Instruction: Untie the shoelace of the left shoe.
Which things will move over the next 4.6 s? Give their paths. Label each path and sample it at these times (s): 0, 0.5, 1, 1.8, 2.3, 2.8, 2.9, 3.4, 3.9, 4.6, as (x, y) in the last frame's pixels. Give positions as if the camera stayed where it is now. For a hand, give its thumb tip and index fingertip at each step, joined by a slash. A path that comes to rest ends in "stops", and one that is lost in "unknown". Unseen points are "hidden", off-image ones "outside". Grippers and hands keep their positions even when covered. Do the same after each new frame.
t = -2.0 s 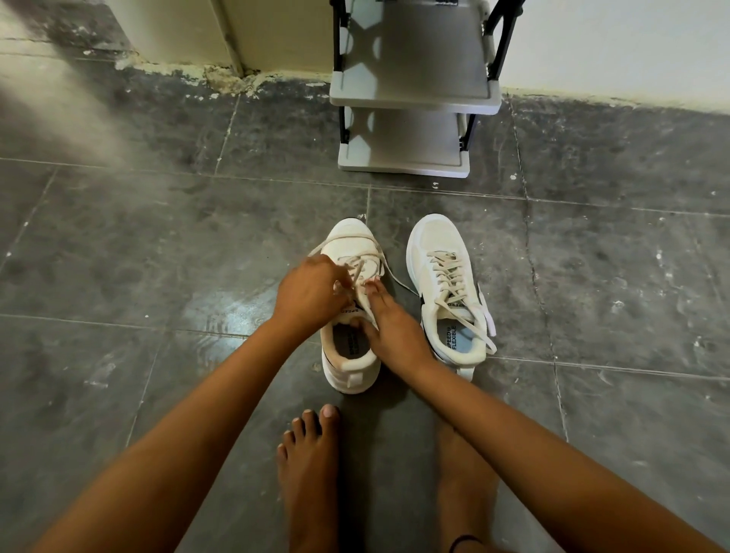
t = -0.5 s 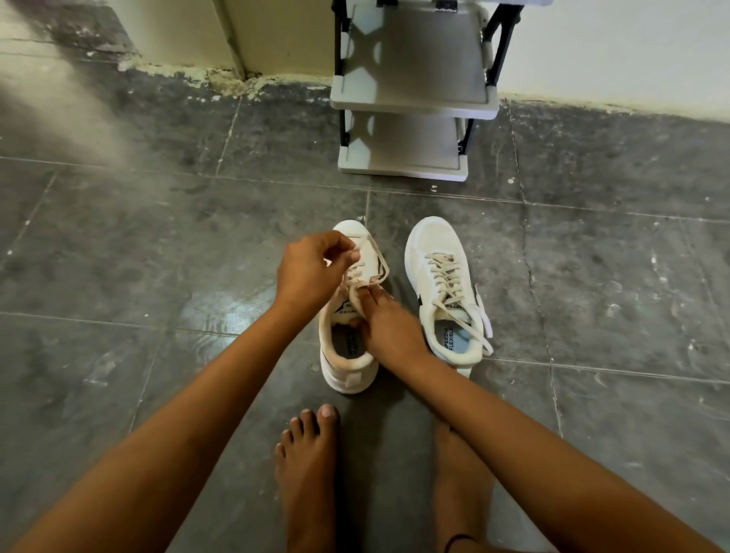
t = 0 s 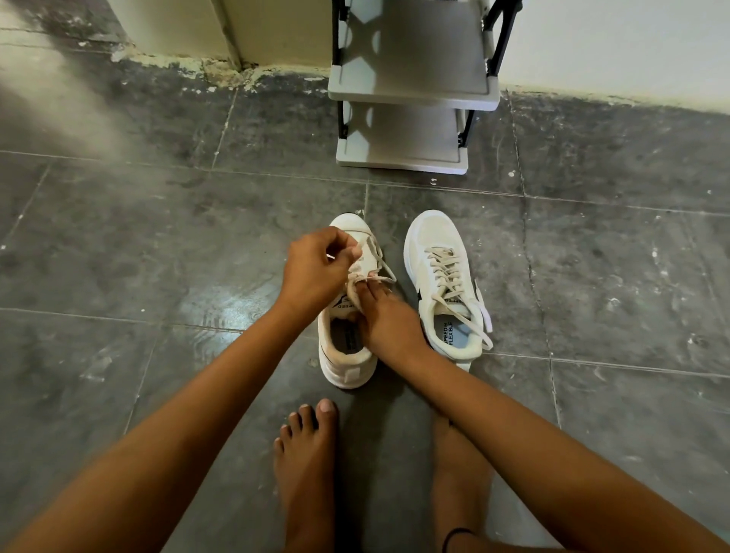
beige shoelace: (360, 261) (353, 266) (346, 270) (351, 267) (347, 270) (344, 269) (344, 269) (341, 267) (337, 268) (332, 264)
left hand: (355, 247)/(354, 250) (343, 276)/(341, 274) (339, 291)/(317, 274) (341, 282)/(339, 281) (345, 297)/(329, 275) (334, 287)/(320, 291) (332, 285)/(317, 296) (333, 286)/(319, 299) stops
right hand: (354, 309)/(356, 276) (360, 311)/(357, 274) (354, 307)/(358, 276) (360, 309)/(358, 274) (352, 299)/(373, 263) (358, 291)/(350, 274) (351, 285)/(348, 277) (343, 272)/(346, 269) (334, 276)/(339, 273) (326, 261)/(331, 256)

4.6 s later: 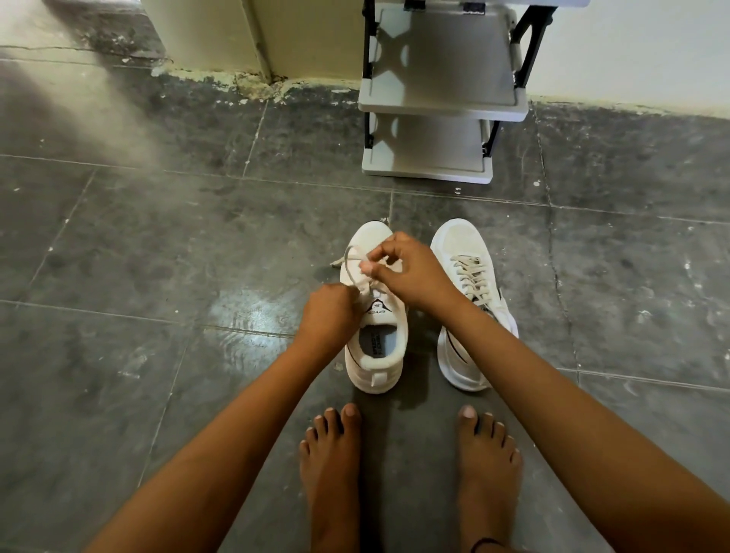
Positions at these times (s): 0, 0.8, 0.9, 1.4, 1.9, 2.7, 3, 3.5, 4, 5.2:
beige shoelace: (363, 270) (370, 275) (370, 275) (373, 277) (374, 277) (379, 277) (383, 276) (362, 264) (382, 275) (386, 275)
left hand: (363, 294)/(346, 307) (367, 294)/(356, 301) (368, 292)/(353, 304) (368, 292)/(355, 303) (368, 293)/(356, 303) (358, 295)/(347, 305) (361, 295)/(348, 306) (366, 295)/(359, 300) (377, 288)/(372, 274) (385, 281)/(386, 281)
right hand: (357, 267)/(361, 262) (373, 300)/(373, 283) (379, 295)/(376, 285) (381, 299)/(378, 279) (374, 294)/(374, 281) (395, 295)/(396, 297) (415, 270)/(418, 267) (342, 255)/(347, 260) (386, 318)/(398, 275) (394, 320)/(393, 276)

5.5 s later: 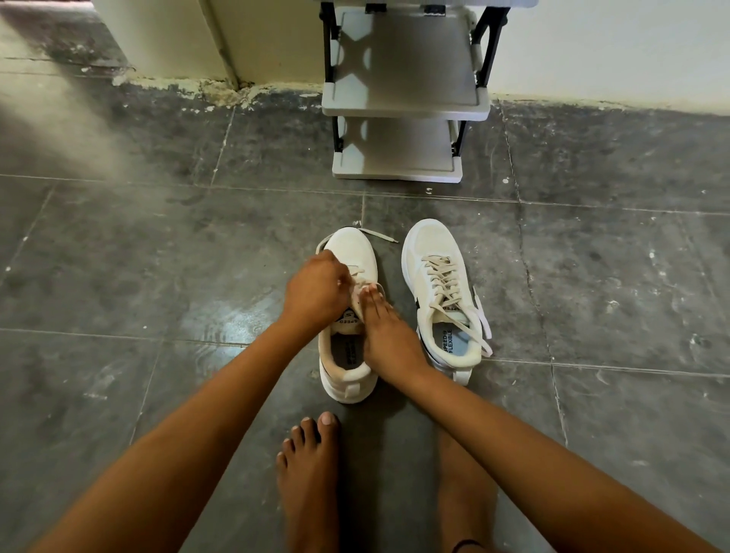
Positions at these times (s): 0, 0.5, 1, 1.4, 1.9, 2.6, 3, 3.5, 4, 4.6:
left hand: (349, 275)/(347, 274) (340, 291)/(339, 290) (344, 291)/(340, 292) (351, 280)/(348, 270) (356, 257)/(351, 253) (338, 289)/(337, 289) (335, 284)/(331, 249) (365, 275)/(357, 279) (340, 285)/(338, 284) (322, 280)/(315, 255)

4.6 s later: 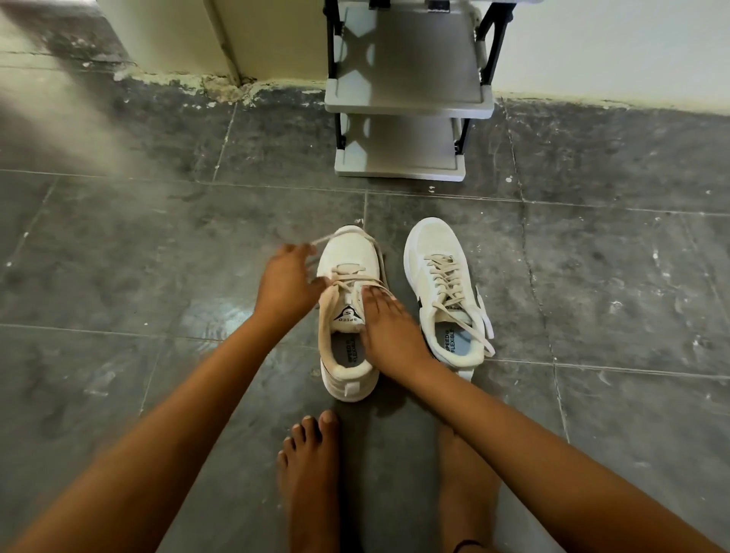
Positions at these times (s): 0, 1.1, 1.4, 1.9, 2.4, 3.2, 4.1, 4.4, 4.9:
beige shoelace: (350, 270) (343, 273) (345, 276) (338, 271) (332, 275) (330, 260) (339, 267) (342, 279) (341, 276)
left hand: (325, 278)/(317, 253) (339, 301)/(321, 312) (342, 299)/(325, 308) (338, 301)/(321, 307) (333, 299)/(322, 306) (335, 299)/(321, 314) (345, 301)/(344, 299) (346, 301)/(344, 299) (347, 308)/(340, 290)
right hand: (359, 321)/(365, 280) (346, 284)/(348, 277) (345, 288)/(351, 275) (332, 257)/(333, 267) (334, 276)/(339, 280) (321, 248)/(321, 255) (333, 254)/(337, 260) (353, 287)/(356, 279) (354, 292)/(365, 253)

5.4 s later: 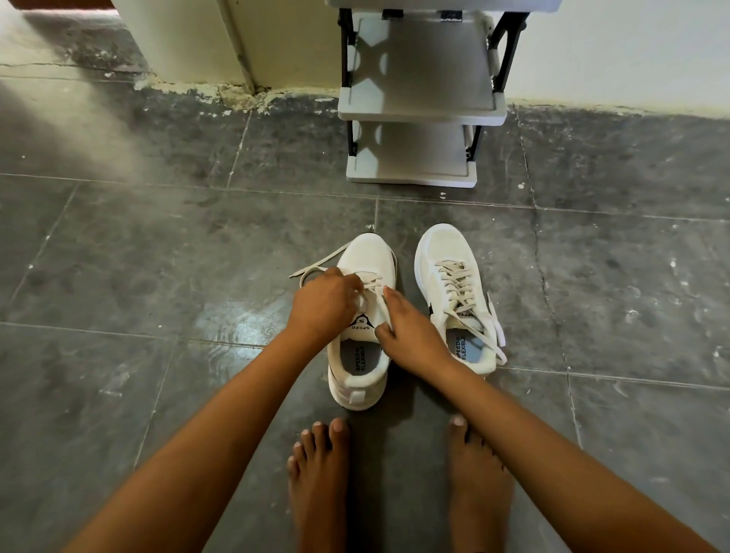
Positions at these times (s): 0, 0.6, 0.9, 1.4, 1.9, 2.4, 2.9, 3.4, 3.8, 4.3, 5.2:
beige shoelace: (364, 283) (363, 282) (368, 281) (363, 282) (363, 283) (368, 279) (369, 274) (380, 268) (377, 280) (372, 280) (365, 273)
left hand: (352, 289)/(359, 282) (358, 279)/(351, 271) (354, 284)/(352, 285) (348, 284)/(346, 286) (344, 286)/(349, 286) (353, 293)/(356, 285) (366, 269)/(356, 257) (387, 255)/(384, 260) (353, 279)/(348, 284) (360, 292)/(359, 283) (356, 311)/(345, 286)
right hand: (378, 323)/(383, 283) (361, 329)/(379, 282) (372, 334)/(381, 285) (369, 330)/(377, 285) (369, 330)/(377, 286) (367, 330)/(378, 285) (364, 329)/(378, 286) (361, 327)/(379, 284) (371, 333)/(378, 285) (368, 331)/(379, 286) (363, 329)/(378, 280)

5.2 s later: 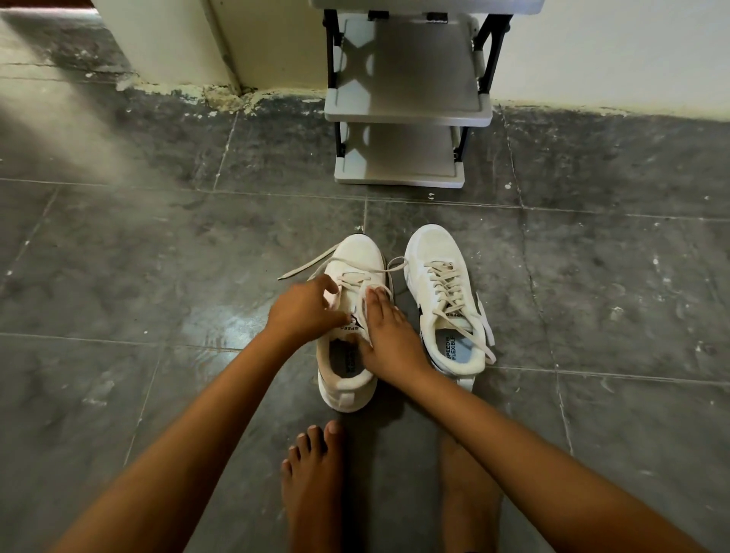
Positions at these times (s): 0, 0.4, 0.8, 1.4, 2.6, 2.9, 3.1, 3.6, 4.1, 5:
beige shoelace: (355, 275) (348, 277) (349, 279) (348, 278) (337, 279) (326, 256) (329, 267) (344, 277) (349, 283) (341, 282)
left hand: (345, 313)/(335, 288) (332, 308)/(335, 293) (340, 305)/(339, 294) (337, 306)/(339, 291) (331, 304)/(332, 303) (339, 302)/(332, 304) (339, 303)/(332, 302) (345, 302)/(343, 302) (348, 301)/(344, 307) (345, 307)/(342, 308)
right hand: (353, 331)/(367, 282) (360, 309)/(359, 281) (358, 301)/(356, 285) (358, 294)/(359, 284) (355, 289)/(355, 277) (317, 239)/(316, 246) (351, 286)/(355, 276) (356, 284)/(361, 283) (353, 303)/(360, 288) (337, 277)/(340, 277)

